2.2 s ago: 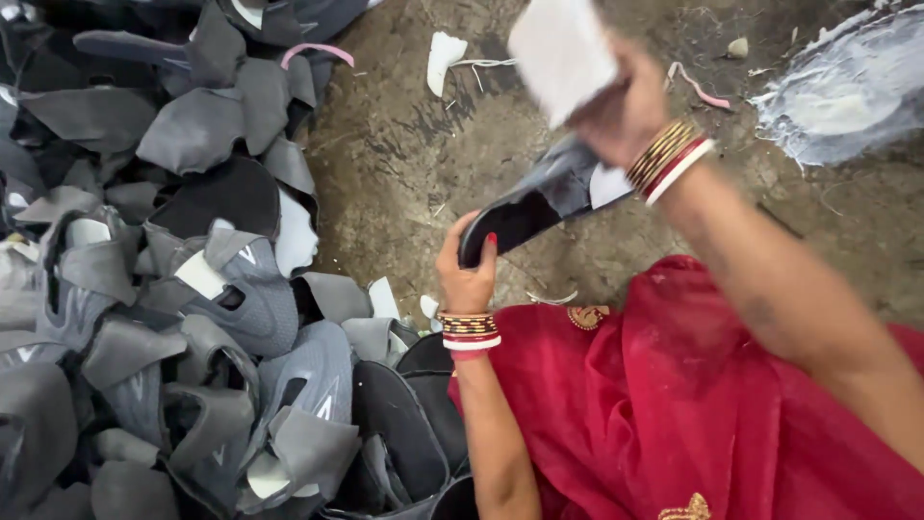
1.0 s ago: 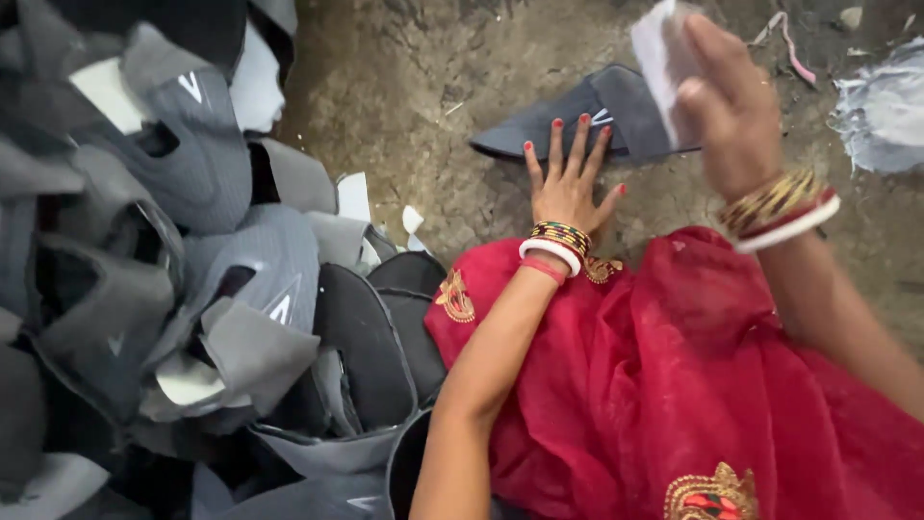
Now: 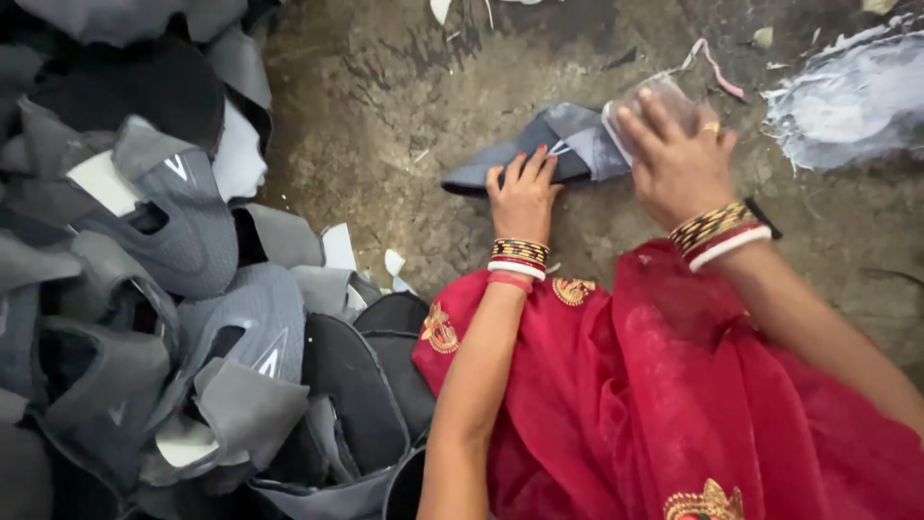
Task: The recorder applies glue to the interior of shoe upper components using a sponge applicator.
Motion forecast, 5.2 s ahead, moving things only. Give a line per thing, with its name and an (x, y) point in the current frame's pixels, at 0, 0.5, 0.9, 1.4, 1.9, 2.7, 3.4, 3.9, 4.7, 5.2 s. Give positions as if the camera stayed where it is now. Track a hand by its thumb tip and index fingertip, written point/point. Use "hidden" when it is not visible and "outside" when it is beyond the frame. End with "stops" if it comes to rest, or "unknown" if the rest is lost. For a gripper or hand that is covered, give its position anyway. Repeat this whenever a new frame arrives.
sponge applicator block: (647, 116) (686, 141) (789, 83) (545, 84) (541, 119) (530, 115) (732, 106) (753, 135) (813, 162) (827, 160)
gray shoe upper: (546, 152) (555, 148) (550, 128) (528, 167) (535, 163) (533, 168) (550, 135) hidden hidden hidden
gray shoe upper: (329, 289) (329, 289) (329, 289) (329, 289) (329, 289) (329, 289) (329, 289) (329, 289) (362, 301) (470, 131)
left hand: (560, 188)/(550, 154) (547, 183)/(545, 154) (549, 161)/(542, 141) (509, 169)/(505, 147) (498, 189)/(507, 161) (499, 188)/(506, 160) (502, 167)/(491, 164) (790, 230)/(798, 188) (377, 310)/(343, 295) (469, 217)/(423, 127)
right hand: (641, 158)/(625, 104) (704, 151)/(723, 93) (784, 117)/(824, 53) (554, 131)/(521, 95) (567, 171)/(517, 144) (552, 167)/(507, 140) (748, 121)/(763, 63) (780, 153)/(787, 93) (839, 180)/(848, 120) (856, 175)/(867, 116)

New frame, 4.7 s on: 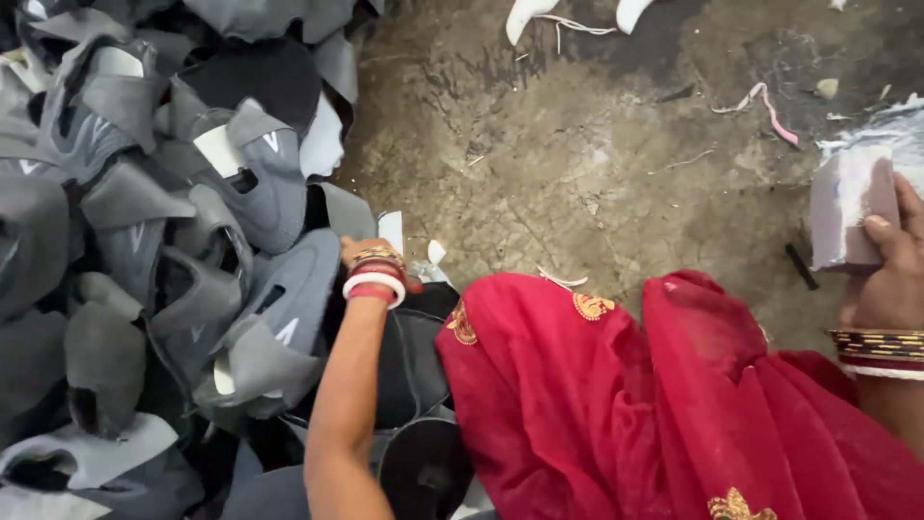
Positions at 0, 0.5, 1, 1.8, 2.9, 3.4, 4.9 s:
sponge applicator block: (852, 207) (863, 204) (902, 202) outside (830, 200) (651, 139) (655, 144)
gray shoe upper: (404, 269) (506, 110) (525, 130) (542, 116) (660, 123) (656, 106) (606, 134)
left hand: (414, 278)/(389, 260) (496, 186)/(467, 99) (502, 175)/(447, 157) (583, 166)/(537, 126) (621, 104)/(631, 98) (627, 110)/(636, 113) (573, 165)/(557, 145)
right hand: (875, 228)/(895, 171) (889, 222)/(911, 167) (923, 224)/outside outside (843, 223)/(839, 166) (646, 186)/(628, 147) (640, 185)/(624, 155)

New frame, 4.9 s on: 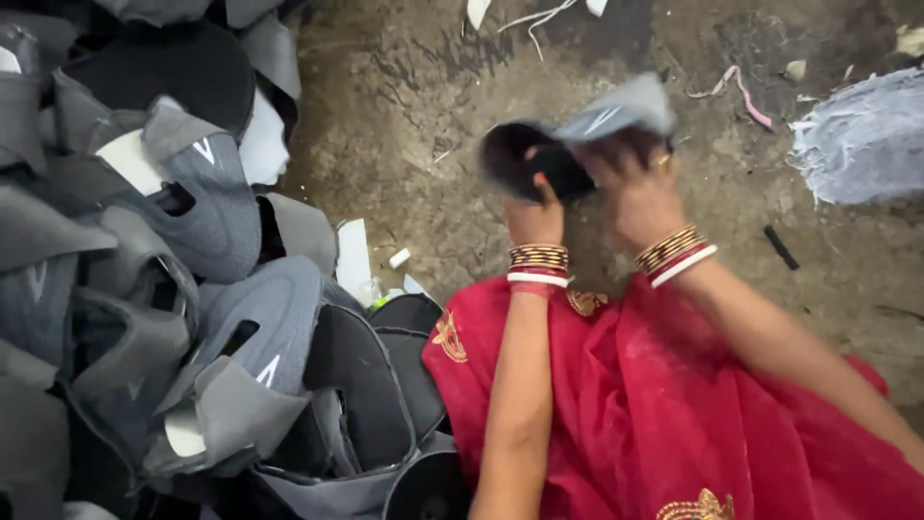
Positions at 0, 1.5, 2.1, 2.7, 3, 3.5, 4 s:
sponge applicator block: (624, 149) (596, 186) (631, 144) (624, 198) (636, 180) (651, 161) (652, 120)
gray shoe upper: (575, 140) (569, 156) (578, 149) (674, 132) (691, 115) (682, 93) (678, 82)
left hand: (542, 173)/(524, 153) (540, 192)/(525, 156) (547, 198)/(527, 170) (638, 160)/(645, 125) (667, 100)/(666, 69) (670, 70)/(652, 51) (673, 77)/(659, 49)
right hand: (611, 191)/(592, 161) (595, 229)/(567, 188) (608, 201)/(587, 168) (601, 227)/(592, 199) (618, 230)/(597, 197) (639, 202)/(615, 164) (612, 159)/(609, 130)

